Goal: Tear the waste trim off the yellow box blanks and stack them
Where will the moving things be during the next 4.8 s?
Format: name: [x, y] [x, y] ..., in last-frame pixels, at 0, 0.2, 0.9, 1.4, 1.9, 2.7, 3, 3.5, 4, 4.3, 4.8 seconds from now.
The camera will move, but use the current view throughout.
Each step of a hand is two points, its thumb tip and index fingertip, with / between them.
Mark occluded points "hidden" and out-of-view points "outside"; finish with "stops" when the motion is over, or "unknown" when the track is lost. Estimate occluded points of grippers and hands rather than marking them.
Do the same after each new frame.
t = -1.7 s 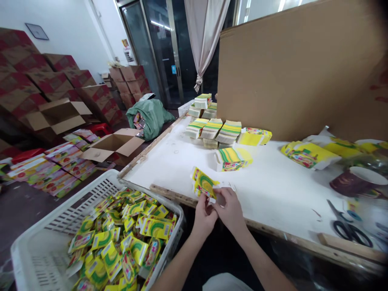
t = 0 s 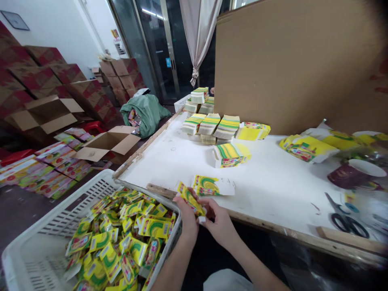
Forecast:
yellow box blank: [191, 200] [206, 198] [214, 206] [205, 204] [208, 206] [174, 214] [161, 217] stops
yellow box blank: [211, 186] [211, 186] [211, 186] [211, 186] [211, 186] [208, 185] [207, 184] [191, 196] [195, 206] [207, 195] [210, 200]
left hand: [177, 194]/[194, 191] [201, 194]/[201, 193] [217, 218]/[212, 190] [207, 216]/[204, 193] [210, 217]/[207, 196] [174, 203]/[164, 184] [206, 203]/[202, 199] [185, 185]/[194, 186] [186, 189]/[189, 191] [192, 190]/[191, 183] [217, 216]/[206, 190]
right hand: [202, 217]/[199, 202] [220, 201]/[213, 198] [220, 197]/[216, 183] [216, 208]/[204, 196] [219, 213]/[205, 199] [219, 192]/[213, 184] [219, 193]/[219, 184] [202, 216]/[203, 200] [205, 213]/[198, 209] [223, 193]/[216, 189] [219, 194]/[223, 177]

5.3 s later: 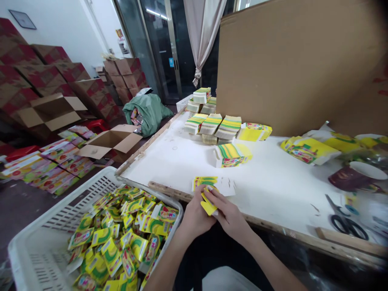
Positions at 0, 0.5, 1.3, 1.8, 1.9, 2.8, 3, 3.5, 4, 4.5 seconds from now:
yellow box blank: [209, 202] [207, 200] [138, 245] stops
yellow box blank: [210, 184] [210, 184] [208, 186] [199, 190] [199, 190] [203, 206] [207, 197] [207, 204] [208, 202] [202, 203]
left hand: [213, 213]/[210, 189] [210, 211]/[206, 193] [201, 217]/[199, 203] [206, 191]/[205, 185] [201, 185]/[205, 182] [211, 218]/[201, 184] [211, 212]/[205, 189] [215, 218]/[212, 198] [211, 214]/[206, 195] [203, 216]/[199, 195]
right hand: [213, 209]/[207, 191] [218, 208]/[206, 203] [219, 194]/[216, 191] [217, 199]/[215, 197] [213, 204]/[213, 201] [216, 206]/[206, 207] [219, 199]/[223, 177] [207, 212]/[203, 189] [224, 208]/[210, 201] [216, 207]/[208, 211]

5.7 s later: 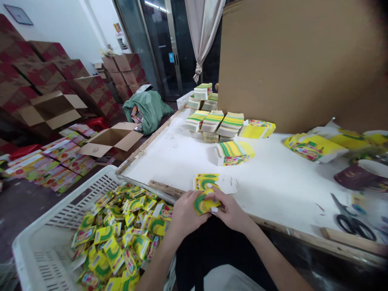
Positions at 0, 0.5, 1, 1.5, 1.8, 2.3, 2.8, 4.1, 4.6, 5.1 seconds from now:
yellow box blank: [207, 202] [176, 208] [141, 213] stops
yellow box blank: [211, 182] [207, 184] [210, 182] [197, 193] [195, 196] [203, 192] [211, 203] [205, 204] [208, 206] [189, 209]
left hand: [208, 213]/[205, 194] [166, 213]/[162, 197] [209, 216]/[209, 204] [190, 181]/[200, 180] [180, 187]/[190, 185] [197, 194]/[179, 173] [214, 215]/[205, 189] [208, 215]/[205, 196] [208, 216]/[208, 197] [178, 204]/[169, 188]
right hand: [213, 210]/[205, 200] [220, 190]/[216, 188] [219, 192]/[219, 187] [209, 211]/[209, 206] [207, 207]/[208, 193] [226, 193]/[217, 191] [214, 194]/[214, 181] [216, 211]/[203, 202] [214, 215]/[201, 210] [220, 191]/[219, 187]

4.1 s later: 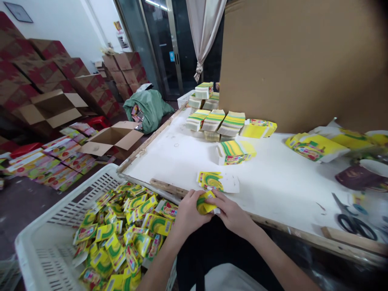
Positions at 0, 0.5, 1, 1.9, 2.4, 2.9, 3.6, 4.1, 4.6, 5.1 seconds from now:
yellow box blank: [207, 202] [209, 205] [190, 207] [157, 211] stops
yellow box blank: [213, 180] [213, 180] [212, 180] [204, 189] [204, 191] [206, 198] [214, 196] [221, 187] stops
left hand: [210, 213]/[207, 195] [210, 215]/[210, 195] [180, 202]/[171, 187] [204, 184]/[206, 177] [198, 186]/[199, 185] [197, 187]/[197, 193] [159, 184]/[189, 165] [164, 186]/[192, 169] [165, 189]/[195, 170] [165, 190]/[195, 170]
right hand: [218, 209]/[205, 200] [216, 213]/[203, 208] [222, 190]/[221, 185] [218, 200]/[217, 197] [210, 204]/[213, 191] [212, 199]/[210, 200] [230, 194]/[219, 192] [229, 197]/[227, 182] [202, 218]/[199, 196] [202, 215]/[201, 191]

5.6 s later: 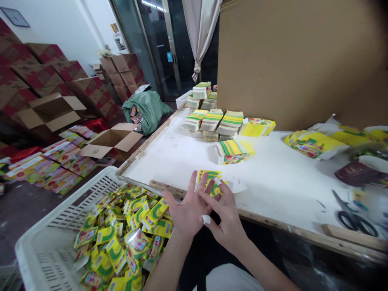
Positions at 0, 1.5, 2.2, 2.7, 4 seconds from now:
yellow box blank: [217, 188] [217, 188] [220, 189] [217, 191] [209, 201]
left hand: [168, 189]/[196, 172] [171, 190]/[202, 174] [203, 189]/[200, 176] [217, 204]/[210, 188] [210, 214]/[207, 194]
right hand: [203, 215]/[202, 194] [203, 216]/[202, 195] [235, 196]/[227, 181] [230, 194]/[237, 172] [223, 209]/[209, 197]

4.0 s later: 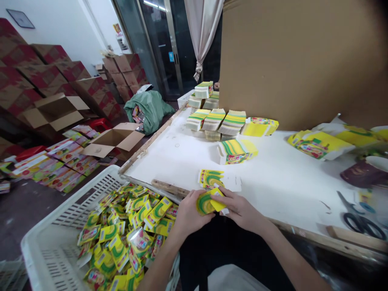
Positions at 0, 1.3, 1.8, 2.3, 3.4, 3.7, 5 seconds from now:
yellow box blank: [210, 201] [157, 195] [160, 200] stops
yellow box blank: [214, 179] [213, 179] [217, 188] [213, 193] [237, 202] [230, 203] [226, 192]
left hand: [212, 214]/[208, 194] [181, 204]/[171, 186] [220, 187]/[217, 179] [193, 187]/[205, 185] [238, 215]/[229, 193] [234, 214]/[221, 187] [222, 204]/[222, 184]
right hand: [225, 209]/[210, 197] [222, 189]/[221, 184] [228, 200]/[229, 196] [220, 212]/[219, 198] [232, 191]/[225, 179] [231, 210]/[219, 193] [239, 202]/[222, 190]

